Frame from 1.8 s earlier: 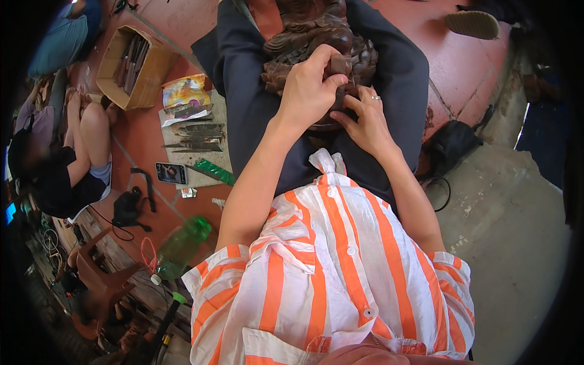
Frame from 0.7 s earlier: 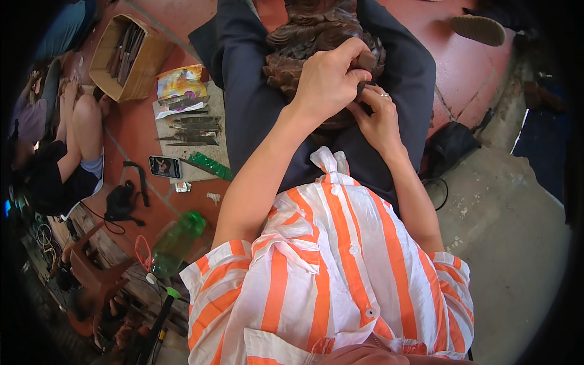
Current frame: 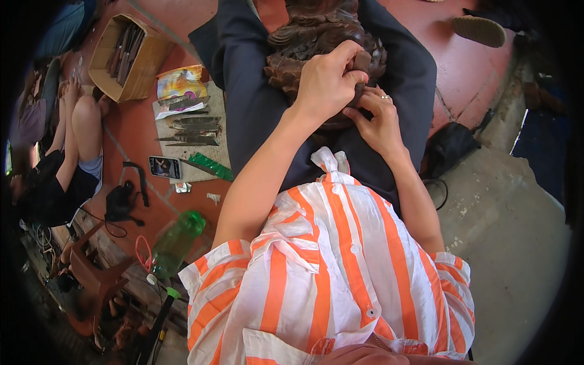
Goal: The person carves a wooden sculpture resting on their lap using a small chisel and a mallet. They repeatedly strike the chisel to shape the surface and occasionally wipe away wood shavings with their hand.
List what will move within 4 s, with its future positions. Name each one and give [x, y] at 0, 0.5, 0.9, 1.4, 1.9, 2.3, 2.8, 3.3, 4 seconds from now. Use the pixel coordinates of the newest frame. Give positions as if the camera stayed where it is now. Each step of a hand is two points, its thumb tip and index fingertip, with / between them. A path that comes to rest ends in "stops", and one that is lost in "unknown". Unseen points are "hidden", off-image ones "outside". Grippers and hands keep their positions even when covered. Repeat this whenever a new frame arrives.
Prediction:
wood-handled chisel: [360, 75] [359, 73] [355, 76] [363, 74] [366, 76] [370, 77] [374, 78] [366, 78] [362, 77]
left hand: [358, 73]/[357, 58] [357, 71]/[357, 56] [356, 72]/[356, 58] [359, 73]/[360, 57] [363, 77]/[366, 61] [368, 78]/[371, 64] [367, 81]/[373, 69] [362, 78]/[366, 64] [359, 75]/[363, 61]

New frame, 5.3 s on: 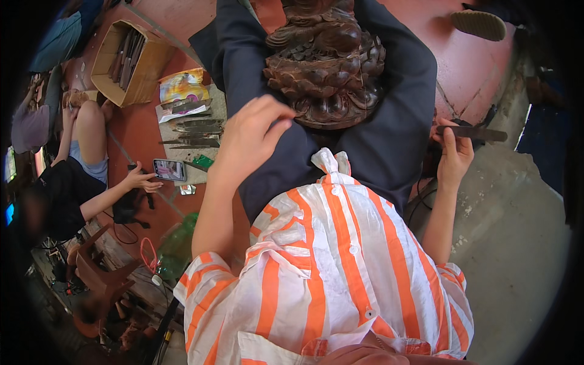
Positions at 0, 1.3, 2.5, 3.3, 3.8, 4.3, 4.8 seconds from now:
dark carved wooden statue: [323, 53] [323, 53] [322, 41] [326, 45] [323, 41] stops
wood-handled chisel: [468, 133] [442, 112] [409, 87] [414, 113] stops
left hand: [284, 124]/[289, 114] [341, 149]/[343, 112] [345, 135]/[343, 111] [319, 62]/[272, 37] [327, 71]/[297, 49] [326, 71]/[301, 54] [325, 75]/[301, 54]
right hand: [447, 128]/[446, 122] [415, 111]/[413, 105] [382, 96]/[379, 89] [382, 112]/[380, 107] [384, 106]/[383, 107] [391, 108]/[388, 109] [395, 106]/[390, 109]

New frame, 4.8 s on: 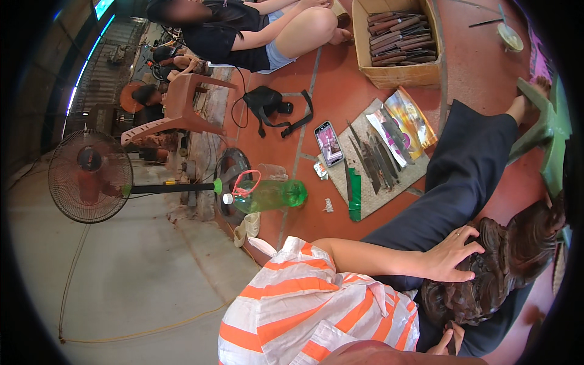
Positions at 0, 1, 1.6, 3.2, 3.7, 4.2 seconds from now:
dark carved wooden statue: [493, 265] [491, 264] [491, 269] [486, 271] [487, 268] [482, 277]
wood-handled chisel: [452, 343] [451, 347] [446, 350] [455, 335] [441, 345] [430, 337]
left hand: [466, 277]/[479, 249] [471, 267]/[486, 229] [476, 250]/[489, 216] unknown
right hand: [454, 329]/[452, 323] [453, 327]/[454, 321] [445, 328]/[446, 330] [451, 316]/[454, 315] [448, 328]/[449, 324] [416, 335]/[426, 326]

